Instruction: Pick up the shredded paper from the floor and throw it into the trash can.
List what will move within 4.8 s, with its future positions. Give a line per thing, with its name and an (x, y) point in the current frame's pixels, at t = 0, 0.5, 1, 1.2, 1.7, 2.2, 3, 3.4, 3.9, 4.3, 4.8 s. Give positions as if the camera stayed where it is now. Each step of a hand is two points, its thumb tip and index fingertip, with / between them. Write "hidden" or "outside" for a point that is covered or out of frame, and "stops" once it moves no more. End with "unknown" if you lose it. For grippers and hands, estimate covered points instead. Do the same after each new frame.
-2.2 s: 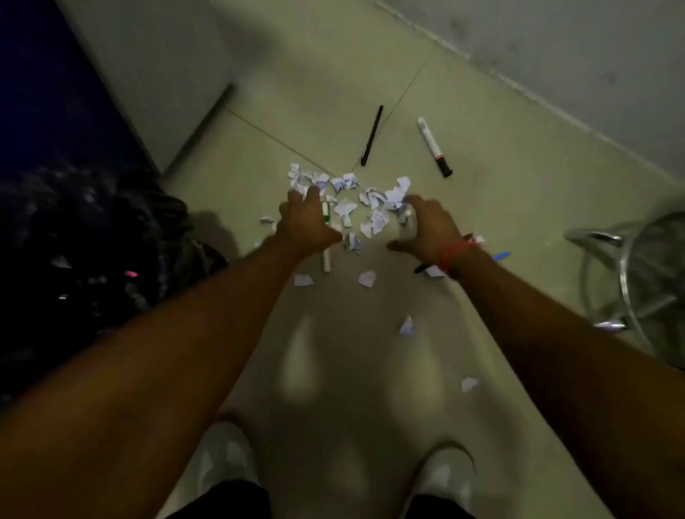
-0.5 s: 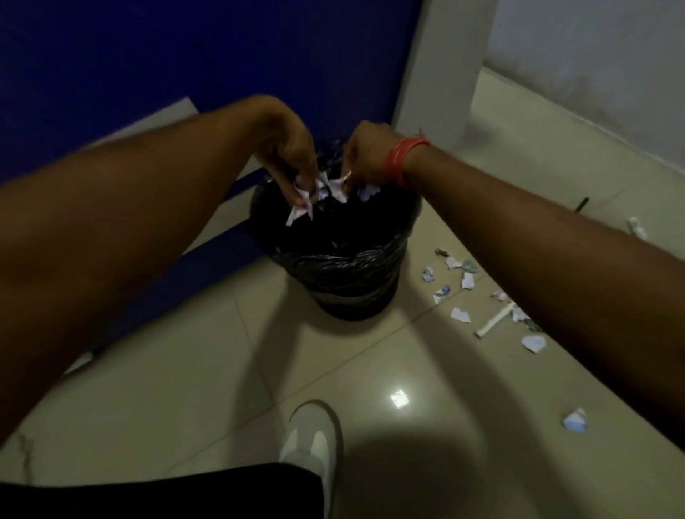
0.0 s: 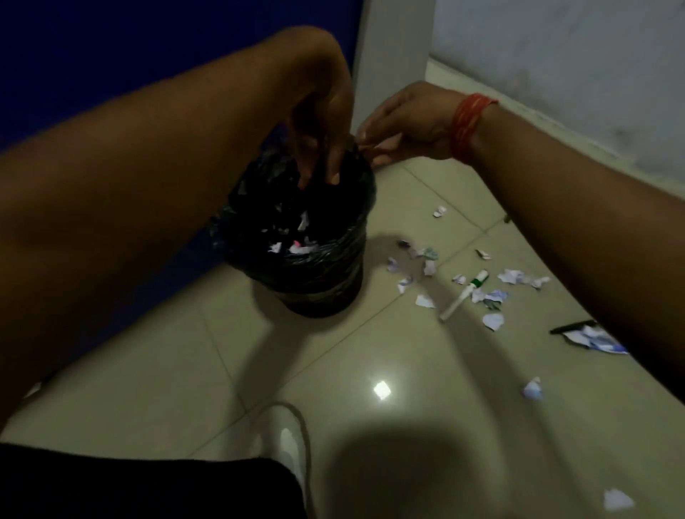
bunch of paper scraps: (414, 268) (414, 268) (457, 256) (455, 256) (454, 270) (437, 274) (432, 295) (425, 227) (315, 182) (299, 240) (299, 240)
right hand: (363, 143)/(362, 143) (497, 266)/(496, 237) (474, 244)/(466, 243) (464, 210)/(459, 206) (439, 238)/(440, 237) (448, 278)/(447, 274) (435, 280)/(432, 278) (446, 170)/(445, 173) (319, 178)/(323, 167) (414, 145)/(416, 135) (571, 305)/(570, 275)

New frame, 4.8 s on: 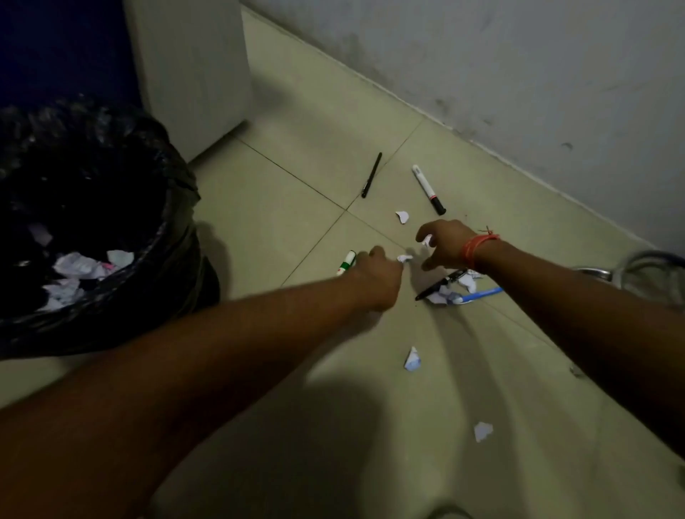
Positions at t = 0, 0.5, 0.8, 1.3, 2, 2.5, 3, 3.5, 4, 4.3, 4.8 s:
bunch of paper scraps: (407, 260) (389, 284) (401, 307) (419, 307) (437, 295) (432, 248) (415, 240) (391, 159) (117, 73) (80, 237) hidden
left hand: (383, 297)/(386, 271) (356, 335)/(359, 314) (371, 285)/(376, 280) (388, 273)/(390, 275) (400, 234)/(398, 206) (408, 231)/(405, 224) (402, 242)/(396, 238) (389, 149)/(383, 156) (82, 57)/(57, 36) (29, 211)/(23, 221) (233, 86)/(232, 68)
right hand: (424, 271)/(419, 242) (390, 263)/(379, 261) (412, 295)/(404, 294) (422, 323)/(413, 324) (440, 295)/(436, 300) (448, 249)/(443, 247) (428, 246)/(426, 240) (389, 170)/(390, 165) (126, 93)/(132, 91) (83, 202)/(67, 181) (274, 132)/(267, 118)

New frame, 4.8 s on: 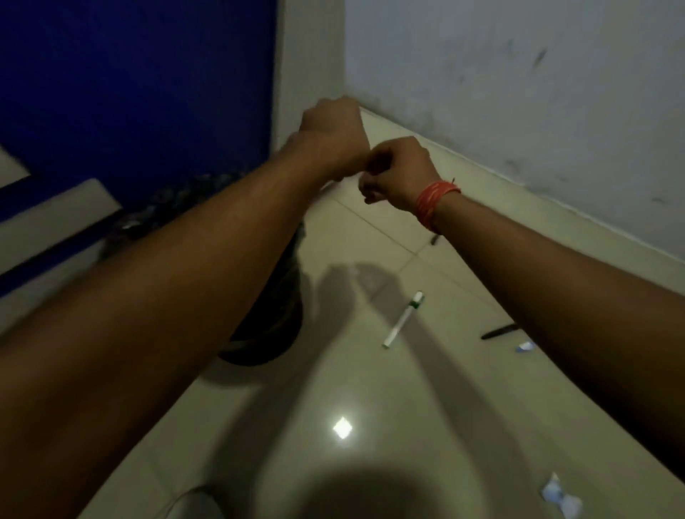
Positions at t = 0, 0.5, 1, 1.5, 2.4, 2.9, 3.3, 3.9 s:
few paper scraps: (560, 497) (560, 497) (560, 497) (526, 399) (461, 208) (223, 160) (221, 281) hidden
left hand: (344, 156)/(346, 145) (503, 340)/(501, 329) (581, 465)/(590, 443) (515, 508)/(500, 511) (445, 178)/(447, 182) (209, 192)/(201, 183) (220, 221)/(213, 216) (373, 121)/(369, 113)
right hand: (368, 187)/(364, 177) (559, 290)/(557, 278) (558, 335)/(554, 327) (568, 359)/(562, 359) (456, 212)/(459, 220) (222, 162)/(226, 167) (249, 196)/(255, 189) (386, 130)/(395, 128)

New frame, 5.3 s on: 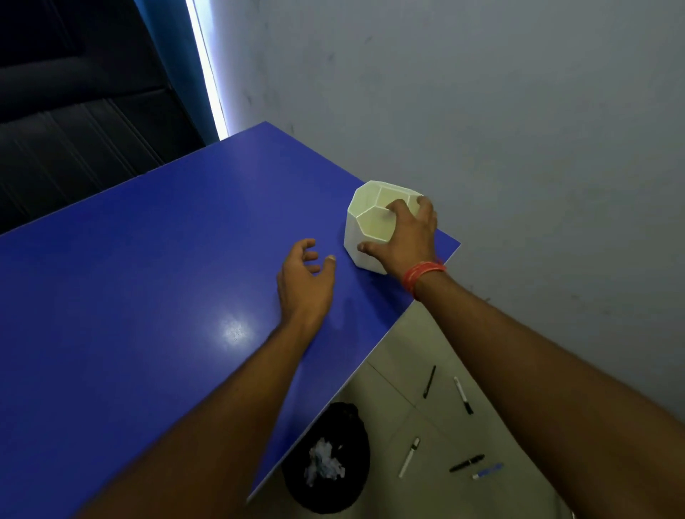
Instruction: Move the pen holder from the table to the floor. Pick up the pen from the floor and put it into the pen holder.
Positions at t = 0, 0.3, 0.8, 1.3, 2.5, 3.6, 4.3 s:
white pen holder: (380, 225) (438, 216) (537, 359) (461, 420) (457, 430) stops
thin black pen: (429, 382) (429, 382) (429, 382) (429, 382) (450, 401) hidden (441, 395)
blue pen: (487, 471) (487, 471) (487, 471) (487, 471) (479, 464) (469, 418) (469, 405)
white marker with green cap: (409, 457) (409, 457) (409, 457) (409, 457) (409, 457) (409, 457) (430, 461)
left hand: (329, 253)/(312, 238) (372, 250)/(358, 235) (479, 356)/(474, 342) (426, 418)/(422, 410) (451, 410)/(443, 410) (446, 415)/(436, 412) (436, 467)/(435, 455)
right hand: (360, 241)/(388, 207) (412, 238)/(450, 209) (514, 372)/(540, 357) (448, 432)/(462, 420) (488, 456)/(502, 451) (472, 412)/(472, 414) (471, 416)/(471, 418)

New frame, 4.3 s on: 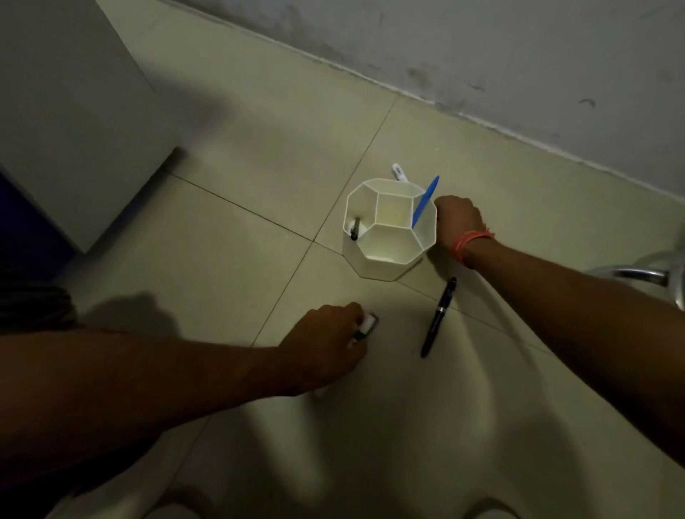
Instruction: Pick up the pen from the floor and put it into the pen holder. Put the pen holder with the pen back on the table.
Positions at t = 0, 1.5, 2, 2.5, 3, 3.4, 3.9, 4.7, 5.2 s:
white pen holder: (387, 229) (387, 229) (387, 229) (387, 229) (387, 229) (387, 229) (381, 209) hidden hidden
thin black pen: (354, 228) (354, 228) (354, 228) (354, 228) (354, 228) (354, 228) (354, 228) outside hidden
blue pen: (425, 201) (438, 215) (419, 224) (419, 224) (419, 224) (419, 224) (419, 224) hidden hidden
white marker with green cap: (359, 333) (374, 234) (374, 234) (374, 234) (374, 234) (374, 234) (374, 234) outside hidden
white marker with black cap: (401, 174) (436, 197) (436, 197) (436, 197) (436, 197) (436, 197) (436, 197) hidden hidden
thick black pen: (439, 317) (439, 317) (439, 317) (472, 234) (401, 171) (405, 199) (405, 199) outside hidden
left hand: (367, 339)/(363, 317) (393, 200)/(386, 178) (372, 167)/(369, 165) (341, 145)/(348, 150) (334, 146)/(347, 138) (326, 144)/(335, 132) (316, 158)/(325, 152) outside unknown
right hand: (432, 221)/(435, 226) (463, 180)/(460, 207) (460, 249)/(465, 260) (486, 210)/(502, 197) (410, 146)/(413, 130) (410, 184)/(432, 157) (364, 257)/(389, 197) outside unknown

